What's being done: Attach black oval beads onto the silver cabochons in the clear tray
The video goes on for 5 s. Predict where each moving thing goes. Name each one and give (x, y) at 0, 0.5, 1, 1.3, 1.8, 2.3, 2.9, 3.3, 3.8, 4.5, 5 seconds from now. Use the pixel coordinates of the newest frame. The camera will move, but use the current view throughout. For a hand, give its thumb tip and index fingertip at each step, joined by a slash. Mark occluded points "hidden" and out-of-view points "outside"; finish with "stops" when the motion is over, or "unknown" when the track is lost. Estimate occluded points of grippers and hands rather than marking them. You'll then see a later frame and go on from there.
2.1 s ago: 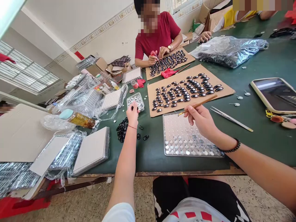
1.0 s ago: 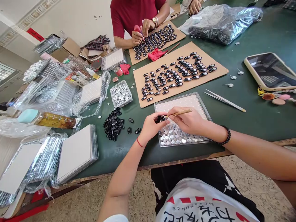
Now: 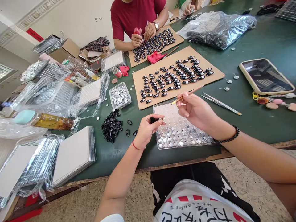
wooden picker stick: (187, 94) (182, 100) (185, 101) (185, 102) (190, 99) (187, 97) (170, 118) (173, 117) (176, 115) (184, 109) (191, 110)
black oval bead: (154, 120) (151, 115) (135, 86) (139, 87) (136, 87) hidden hidden hidden hidden hidden hidden
black oval bead: hidden hidden hidden hidden hidden hidden (147, 115) (156, 122) (152, 120) (153, 120) (151, 118)
left hand: (164, 120)/(164, 117) (158, 115)/(159, 113) (135, 81)/(136, 82) (141, 83)/(139, 85) (136, 90)/(138, 88) (136, 87)/(136, 85) (156, 113)/(153, 117) (163, 120)/(165, 120) (158, 117)/(159, 121) (163, 118)/(164, 113) (150, 110)/(154, 115)
right hand: (183, 93)/(178, 99) (177, 101)/(174, 107) (177, 103)/(175, 110) (177, 103)/(175, 111) (181, 102)/(178, 110) (178, 101)/(175, 107) (167, 122)/(166, 124) (167, 121)/(166, 121) (169, 118)/(166, 118) (172, 114)/(171, 114) (176, 115)/(174, 114)

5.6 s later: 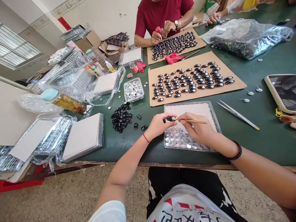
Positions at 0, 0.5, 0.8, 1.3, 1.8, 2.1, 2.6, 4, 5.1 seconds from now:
wooden picker stick: (190, 121) (191, 120) (192, 121) (185, 125) (196, 105) (196, 103) (198, 102) (201, 108) (191, 117)
black oval bead: (170, 119) (170, 117) (171, 118) (172, 118) (152, 83) (153, 79) hidden hidden hidden
black oval bead: hidden hidden hidden hidden hidden hidden (151, 86) (167, 114) (160, 111)
left hand: (177, 122)/(177, 117) (176, 121)/(176, 115) (178, 121)/(178, 116) (173, 115)/(178, 115) (155, 85)/(156, 83) (156, 80)/(155, 79) (155, 81)/(155, 82) (175, 113)/(175, 116) (168, 108)/(168, 110)
right hand: (182, 122)/(178, 121) (182, 121)/(179, 121) (182, 121)/(179, 120) (178, 125)/(176, 124) (192, 102)/(186, 109) (191, 101)/(187, 108) (192, 102)/(188, 109) (190, 110)/(188, 113) (184, 116)/(180, 114)

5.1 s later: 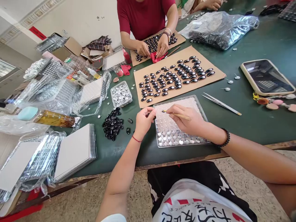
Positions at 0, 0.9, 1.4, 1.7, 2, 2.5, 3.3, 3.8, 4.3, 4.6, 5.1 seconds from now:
wooden picker stick: (177, 115) (184, 105) (177, 113) (177, 114) (176, 116) (178, 114) (167, 125) (180, 95) (179, 99) (180, 98) (183, 94)
black oval bead: (148, 113) (156, 115) (159, 115) (160, 115) (160, 117) (160, 115) (158, 115) (151, 103) (139, 76) (140, 76) hidden
left hand: (155, 109)/(156, 111) (166, 116)/(163, 117) (166, 119)/(165, 114) (167, 118)/(165, 114) (166, 119)/(165, 114) (165, 118)/(165, 113) (162, 115)/(164, 112) (152, 100)/(152, 98) (142, 76)/(139, 76) (141, 74)/(139, 74) (141, 87)/(140, 77)
right hand: (171, 115)/(167, 113) (175, 107)/(172, 108) (170, 116)/(166, 116) (170, 117)/(166, 117) (170, 118)/(167, 118) (171, 116)/(166, 116) (168, 121)/(164, 121) (184, 89)/(180, 95) (176, 98)/(174, 104) (176, 98)/(175, 102) (178, 94)/(176, 100)

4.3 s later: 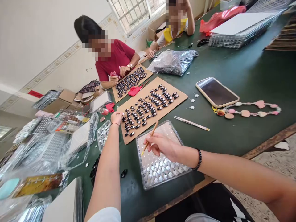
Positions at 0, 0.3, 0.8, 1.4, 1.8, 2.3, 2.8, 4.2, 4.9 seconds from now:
wooden picker stick: (150, 138) (150, 137) (152, 132) (150, 140) (148, 157) (146, 163) (148, 156) (150, 143) (151, 155)
black oval bead: hidden hidden hidden (132, 151) (132, 151) hidden hidden hidden (144, 155)
left hand: (124, 114)/(123, 114) (123, 112)/(121, 113) (120, 130)/(117, 122) (131, 149)/(133, 145) (133, 150)/(137, 151) (143, 156)/(145, 161) (145, 158)/(146, 163) (119, 144)/(125, 145) (149, 159)/(149, 151)
right hand: (147, 138)/(146, 144) (147, 137)/(146, 143) (148, 133)/(147, 139) (146, 141)/(146, 145) (144, 163)/(146, 165) (145, 168)/(143, 170) (144, 161)/(146, 161) (147, 144)/(146, 146) (147, 159)/(143, 159)

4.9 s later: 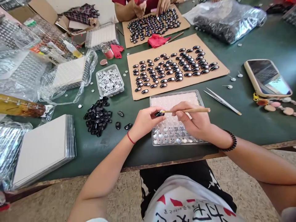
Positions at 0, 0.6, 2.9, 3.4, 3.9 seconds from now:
wooden picker stick: (186, 111) (183, 115) hidden hidden (190, 102)
pile of black oval beads: (98, 116) (98, 116) (85, 134) (99, 128) (102, 125)
left hand: (165, 118)/(165, 111) (166, 118)/(167, 111) (119, 129)/(117, 122) (106, 106)/(107, 106) (98, 109)/(102, 105)

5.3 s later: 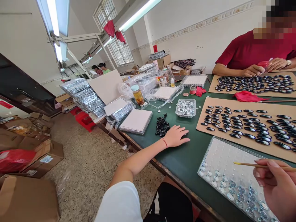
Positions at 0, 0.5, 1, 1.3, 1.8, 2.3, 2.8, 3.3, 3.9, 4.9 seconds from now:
wooden picker stick: (265, 166) (270, 166) (275, 165) (278, 164) (271, 159) outside (243, 162) (253, 157) (248, 157) outside
pile of black oval beads: (163, 126) (169, 136) (169, 137) (169, 136) (171, 133) (174, 130) (179, 132) stops
black oval bead: hidden hidden hidden hidden hidden hidden (214, 123) (210, 133) hidden hidden
left hand: (187, 140)/(187, 133) (175, 118)/(173, 114) (172, 122)/(173, 119) (170, 116)/(169, 113) (183, 137)/(186, 130) (188, 135)/(186, 133) (211, 123)/(213, 125) (215, 130)/(213, 131) (227, 150)/(228, 148) (214, 120)/(212, 118)

